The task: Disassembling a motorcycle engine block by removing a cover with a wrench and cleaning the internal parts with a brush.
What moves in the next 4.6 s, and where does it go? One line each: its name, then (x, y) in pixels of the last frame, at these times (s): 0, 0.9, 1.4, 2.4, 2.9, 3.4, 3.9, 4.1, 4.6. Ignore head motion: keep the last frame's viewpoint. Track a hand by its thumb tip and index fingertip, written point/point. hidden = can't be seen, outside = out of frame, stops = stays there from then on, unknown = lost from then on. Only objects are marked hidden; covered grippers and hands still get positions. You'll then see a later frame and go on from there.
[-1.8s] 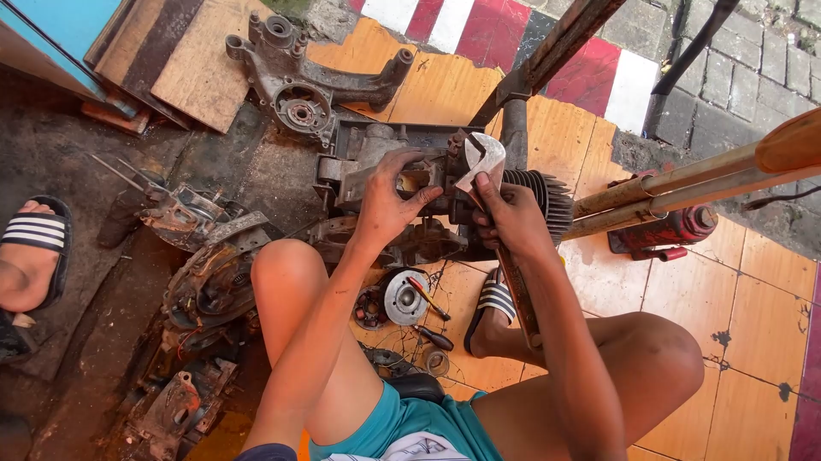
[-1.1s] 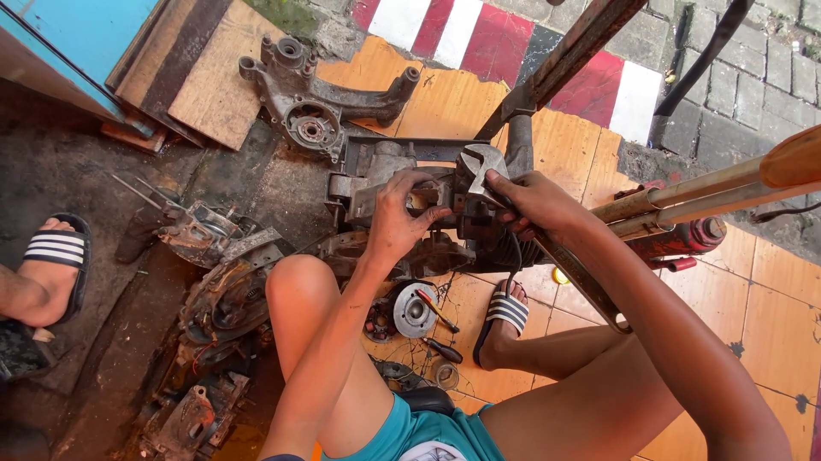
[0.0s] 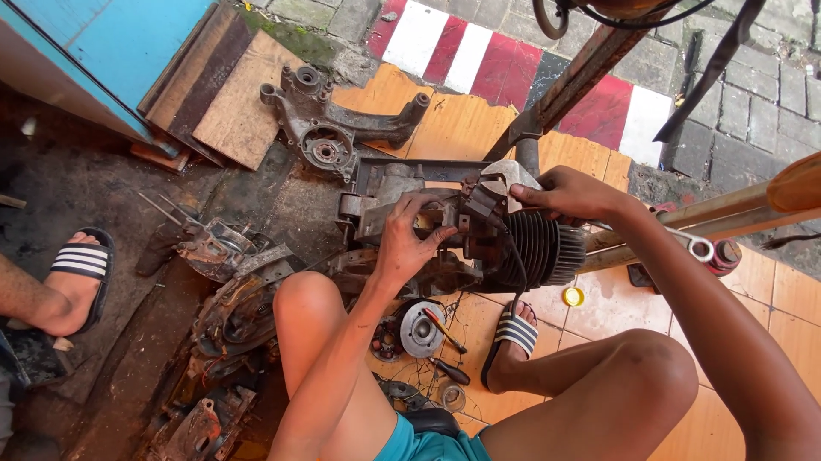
large adjustable wrench: (593, 215) (580, 198) (589, 176) (605, 152) (607, 140) (612, 132) (611, 133) (607, 128) (576, 113)
right hand: (515, 186)/(539, 208) (506, 175)/(525, 197) (514, 176)/(537, 190) (506, 167)/(539, 182) (502, 168)/(543, 177) (499, 165)/(530, 173) (494, 168)/(535, 174) (479, 174)/(518, 167) (480, 168)/(495, 150)

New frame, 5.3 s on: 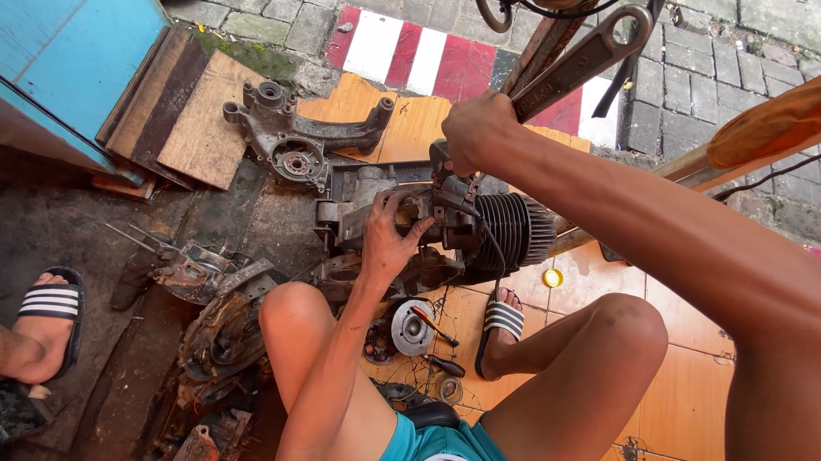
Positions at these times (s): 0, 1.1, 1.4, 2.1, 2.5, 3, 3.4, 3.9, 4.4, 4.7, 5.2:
large adjustable wrench: (532, 99) (523, 99) (513, 108) (497, 103) (494, 109) (498, 108) (498, 107) (498, 108) (499, 109) (516, 97) (559, 163)
left hand: (429, 215)/(410, 195) (432, 221)/(409, 190) (408, 179)/(436, 150) (426, 166)/(442, 159) (426, 168)/(447, 151) (425, 168)/(447, 144) (425, 164)/(444, 137) (429, 164)/(442, 136) (432, 162)/(445, 134) (441, 162)/(429, 129) (436, 184)/(439, 169)
right hand: (457, 161)/(471, 141) (468, 131)/(486, 145) (461, 138)/(469, 164) (446, 141)/(459, 168) (441, 144)/(457, 176) (448, 140)/(456, 175) (448, 145)/(461, 174) (447, 145)/(462, 172) (441, 145)/(468, 169) (454, 132)/(482, 153) (492, 137)/(512, 171)

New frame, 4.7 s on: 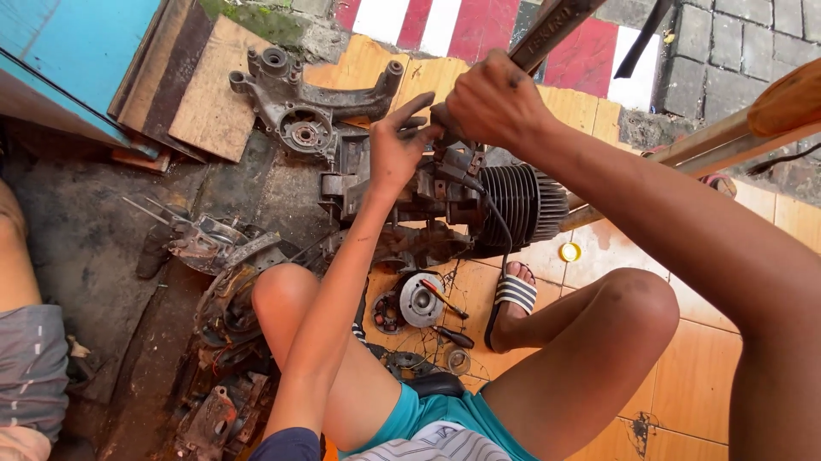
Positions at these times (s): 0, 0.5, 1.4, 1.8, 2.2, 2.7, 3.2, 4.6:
large adjustable wrench: (526, 54) (574, 129) (476, 280) (477, 293) (470, 305) (468, 303) (464, 290) (461, 307)
left hand: (444, 130)/(430, 93) (436, 153)/(441, 137) (460, 200)/(427, 148) (458, 201)/(429, 147) (473, 206)/(495, 178) (485, 216)/(483, 198) (489, 182)/(438, 137) (417, 195)/(402, 162)
right hand: (458, 96)/(486, 119) (500, 101)/(523, 138) (506, 211)/(488, 226) (504, 247)/(487, 266) (497, 254)/(482, 276) (493, 258)/(483, 275) (479, 247)/(472, 257) (446, 273)/(448, 268)

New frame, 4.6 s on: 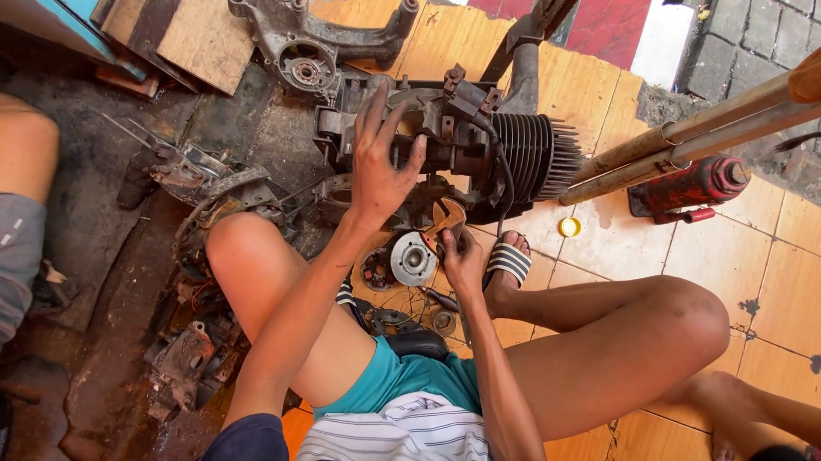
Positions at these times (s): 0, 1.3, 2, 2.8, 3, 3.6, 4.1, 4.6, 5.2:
large adjustable wrench: (455, 266) (443, 280) (440, 282) (440, 250) (431, 244) (442, 250) (446, 249) (461, 262) (460, 258)
left hand: (423, 135)/(410, 95) (432, 165)/(397, 108) (430, 165)/(398, 109) (427, 163)/(397, 109) (425, 164)/(397, 107) (409, 160)/(405, 106) stops
right hand: (444, 230)/(446, 227) (450, 238)/(449, 252) (447, 238)/(446, 255) (427, 233)/(438, 231) (419, 236)/(428, 234) (443, 248)/(439, 244) (434, 243)/(437, 238) (431, 253)/(450, 228) (448, 249)/(439, 229)

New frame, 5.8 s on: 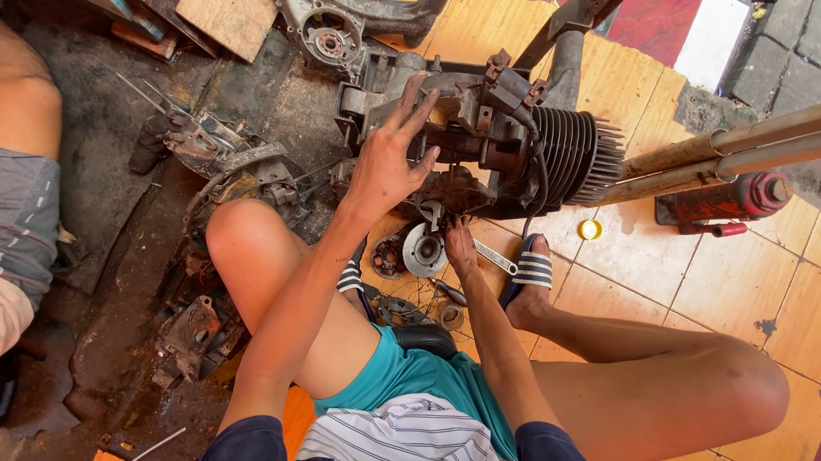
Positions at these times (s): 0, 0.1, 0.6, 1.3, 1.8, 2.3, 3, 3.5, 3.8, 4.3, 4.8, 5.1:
grey metal crankcase cover: (418, 195) (418, 195) (418, 195) (418, 195) (416, 205) (413, 209) (411, 206) (413, 205) (413, 208) (407, 208) (409, 232) (407, 246)
left hand: (433, 145)/(435, 88) (432, 146)/(434, 89) (429, 145)/(432, 88) (428, 192)/(392, 176) (410, 216)/(397, 202) (411, 216)/(400, 202) (408, 218)/(400, 204) (405, 228)/(400, 209) (404, 226)/(398, 221) (400, 234)/(397, 230) (413, 265)/(424, 241) (419, 287)/(432, 259)
right hand: (462, 235)/(448, 210) (459, 233)/(447, 210) (446, 233)/(446, 214) (437, 243)/(448, 234) (446, 240)/(453, 225) (461, 210)/(468, 193) (461, 201)/(463, 196) (480, 198)/(487, 190) (483, 189)/(475, 198) (453, 191)/(458, 195) (444, 228)/(437, 232) (449, 255)/(440, 255)

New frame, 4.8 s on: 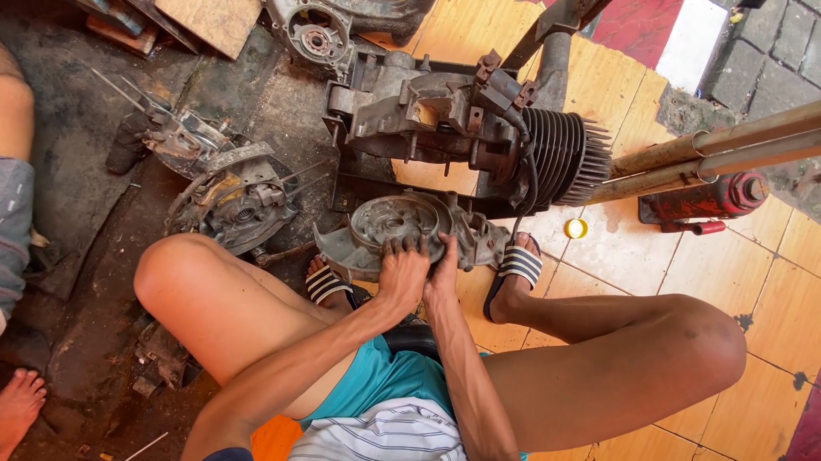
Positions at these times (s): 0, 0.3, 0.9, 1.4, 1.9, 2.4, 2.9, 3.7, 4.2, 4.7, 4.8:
grey metal crankcase cover: (410, 236) (409, 249) (422, 294) (440, 283) (441, 260) (429, 212) (444, 210) (456, 215) (453, 224) (453, 246) (457, 248)
left hand: (409, 266)/(420, 242) (415, 288)/(428, 261) (396, 244)/(389, 211) (400, 238)/(389, 217) (394, 230)/(363, 200) (363, 204)/(352, 189) (375, 194)/(377, 188) (387, 188)/(401, 187) (398, 215)/(374, 185) (366, 216)/(363, 207) (359, 213)/(360, 193)
right hand: (439, 229)/(432, 233) (444, 256)/(435, 255) (464, 323)/(452, 299) (497, 316)/(481, 271) (498, 260)/(477, 231) (488, 249)/(515, 225) (492, 280)/(516, 223) (474, 307)/(499, 241) (455, 320)/(495, 254) (464, 322)/(502, 257) (479, 324)/(503, 253)

